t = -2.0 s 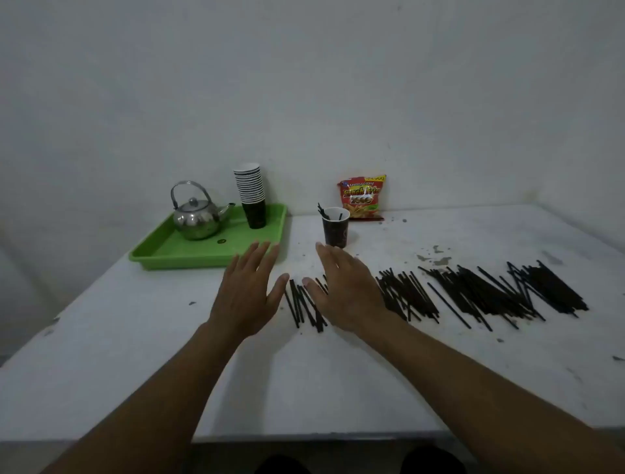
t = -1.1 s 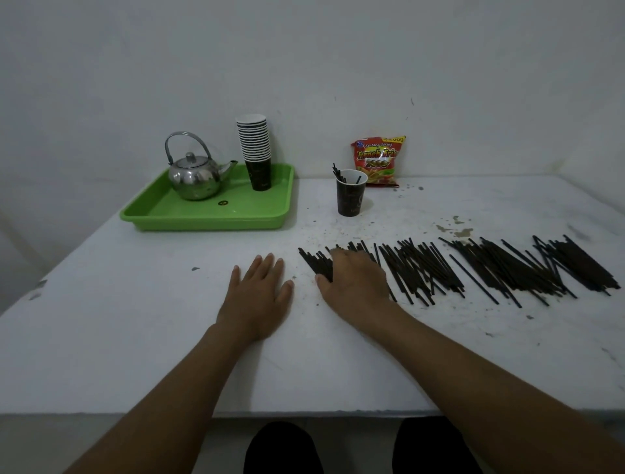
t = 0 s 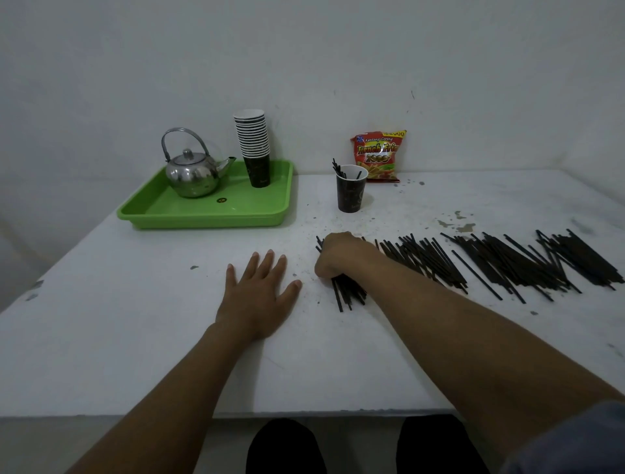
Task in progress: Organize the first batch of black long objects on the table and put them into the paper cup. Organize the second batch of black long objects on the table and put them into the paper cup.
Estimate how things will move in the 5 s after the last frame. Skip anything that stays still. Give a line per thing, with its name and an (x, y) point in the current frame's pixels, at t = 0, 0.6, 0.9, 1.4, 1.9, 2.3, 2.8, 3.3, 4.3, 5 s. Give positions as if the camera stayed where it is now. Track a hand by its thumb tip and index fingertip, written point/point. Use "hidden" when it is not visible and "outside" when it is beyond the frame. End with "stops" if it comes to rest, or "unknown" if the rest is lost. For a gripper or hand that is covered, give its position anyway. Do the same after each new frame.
first bundle of black straws: (342, 279) (335, 236) (370, 210) (379, 217) (383, 251) (399, 198) (386, 142) (366, 165) stops
left hand: (296, 280)/(283, 252) (291, 278)/(285, 256) (308, 263)/(326, 269) (345, 275)/(371, 284) (355, 276)/(384, 285) (342, 215)/(345, 225) (364, 194)/(345, 170) (361, 192)/(348, 176) (351, 220)/(336, 195) (344, 273)/(331, 247)
right hand: (328, 265)/(335, 253) (323, 227)/(327, 231) (345, 178)/(353, 204) (353, 186)/(361, 204) (357, 207)/(367, 225) (392, 147)/(394, 176) (400, 101)/(392, 126) (362, 133)/(346, 151) (379, 183)/(384, 171) (357, 267)/(384, 249)

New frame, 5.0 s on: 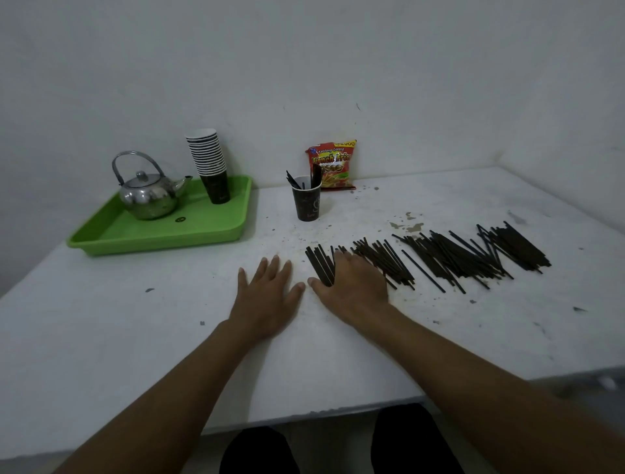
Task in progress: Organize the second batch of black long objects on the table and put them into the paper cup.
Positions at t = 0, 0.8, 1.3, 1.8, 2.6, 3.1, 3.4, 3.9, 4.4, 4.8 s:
second bundle of black straws: (330, 266) (348, 274) (347, 272) (345, 265) (349, 247) (339, 196) (339, 205) (344, 237) (350, 246) (351, 233)
left hand: (299, 281)/(288, 258) (303, 285)/(291, 258) (304, 285)/(291, 258) (303, 285)/(291, 259) (295, 278)/(293, 277) (315, 271)/(342, 277) (320, 277)/(345, 281) (323, 283)/(351, 290) (323, 288)/(350, 297) (315, 273)/(338, 282)
right hand: (310, 274)/(337, 255) (338, 274)/(342, 256) (338, 265)/(343, 258) (337, 262)/(338, 259) (317, 219)/(321, 237) (325, 182)/(320, 199) (322, 196)/(318, 206) (325, 202)/(326, 213) (327, 201)/(336, 223) (337, 187)/(347, 218)

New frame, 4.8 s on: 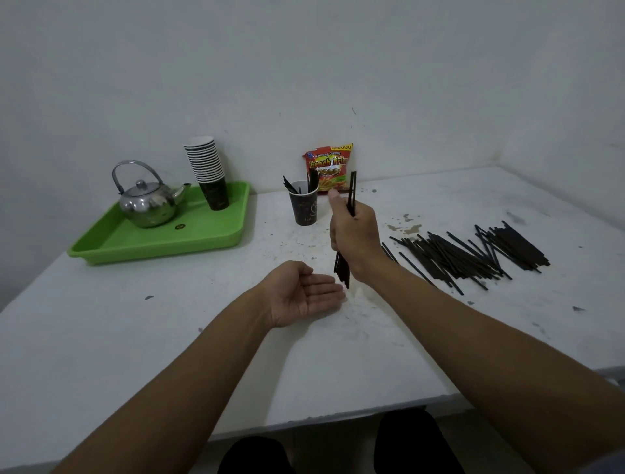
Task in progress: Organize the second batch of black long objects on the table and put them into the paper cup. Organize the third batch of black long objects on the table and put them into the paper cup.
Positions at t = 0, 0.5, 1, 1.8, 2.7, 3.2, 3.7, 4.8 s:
second bundle of black straws: (346, 237) (334, 151) (316, 147) (310, 171) (306, 185) stops
third bundle of black straws: (388, 254) (388, 254) (388, 254) (388, 254) (388, 254) (388, 254) (377, 259) (388, 271)
left hand: (312, 277)/(335, 286) (306, 205)/(281, 195) (316, 205)/(300, 189) (314, 206)/(301, 192) (312, 211)/(291, 193) (335, 236)/(316, 213) (348, 275)/(336, 252) (350, 280)/(337, 255)
right hand: (331, 191)/(341, 221) (338, 114)/(336, 140) (315, 111)/(316, 136) (303, 142)/(298, 159) (309, 164)/(311, 155) (360, 212)/(366, 196) (356, 271)/(385, 257) (388, 272)/(391, 275)

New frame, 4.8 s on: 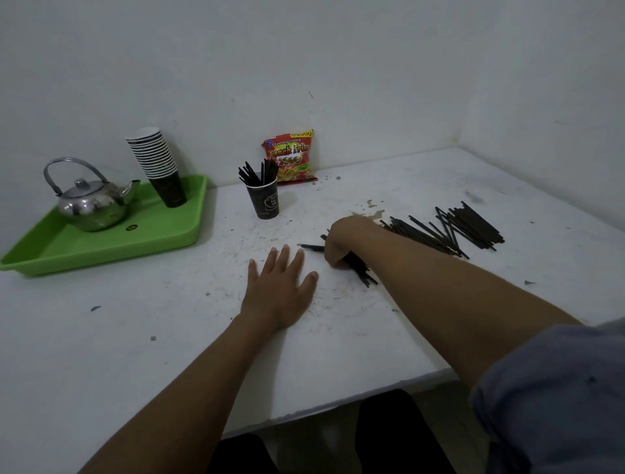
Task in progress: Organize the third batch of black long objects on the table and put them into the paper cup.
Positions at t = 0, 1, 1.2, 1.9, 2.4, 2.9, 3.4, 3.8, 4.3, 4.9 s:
third bundle of black straws: (350, 260) (334, 184) (329, 191) (328, 229) (327, 234) (333, 232) (328, 232) (317, 202) (280, 142) (266, 158)
left hand: (313, 272)/(300, 247) (307, 254)/(333, 260) (307, 255)/(333, 260) (310, 264)/(338, 269) (309, 262)/(337, 269) (309, 262)/(337, 268) (303, 257)/(332, 263) (281, 227)/(299, 238) (276, 200)/(246, 182) (275, 201)/(263, 184)
right hand: (350, 261)/(354, 264) (314, 162)/(326, 196) (309, 170)/(309, 200) (304, 192)/(303, 214) (298, 189)/(307, 205) (322, 171)/(320, 192) (296, 183)/(307, 205) (299, 148)/(311, 179) (275, 100)/(284, 123) (260, 122)/(252, 148)

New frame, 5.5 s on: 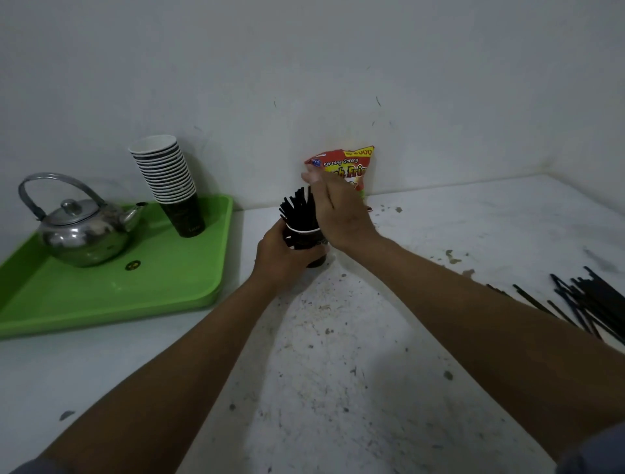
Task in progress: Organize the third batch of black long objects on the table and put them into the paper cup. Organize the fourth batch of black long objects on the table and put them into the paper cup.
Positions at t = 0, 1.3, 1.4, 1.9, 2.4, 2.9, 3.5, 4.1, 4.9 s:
fourth bundle of black straws: outside outside outside outside outside outside (611, 416) (593, 440) hidden
left hand: (325, 245)/(307, 219) (462, 352)/(429, 295) (467, 360)/(434, 305) (468, 375)/(435, 325) (471, 376)/(437, 324) (469, 375)/(436, 324) (464, 373)/(426, 325) (458, 377)/(426, 348) (467, 381)/(505, 390)
right hand: (310, 174)/(305, 170) (504, 330)/(512, 295) (502, 353)/(517, 316) (506, 358)/(512, 336) (526, 356)/(534, 337) (514, 350)/(503, 325) (457, 339)/(470, 319) (466, 340)/(472, 323) (518, 252)/(498, 291)

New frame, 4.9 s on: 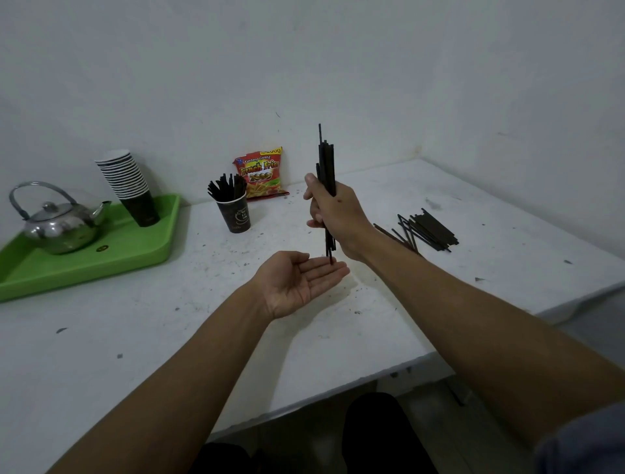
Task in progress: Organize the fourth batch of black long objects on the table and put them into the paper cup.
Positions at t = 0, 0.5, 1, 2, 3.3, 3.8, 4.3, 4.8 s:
fourth bundle of black straws: (328, 195) (329, 224) (327, 226) (273, 167) (221, 142) (233, 166) (235, 183) (230, 193)
left hand: (311, 260)/(338, 265) (309, 266)/(337, 274) (307, 267)/(334, 275) (235, 205)/(220, 204) (246, 213)/(232, 199) stops
right hand: (308, 175)/(307, 199) (301, 194)/(304, 201) (299, 195)/(304, 185) (257, 127)/(270, 149) (208, 100)/(209, 125) (221, 132)/(219, 154) (218, 161)/(221, 185) (227, 165)/(216, 174)

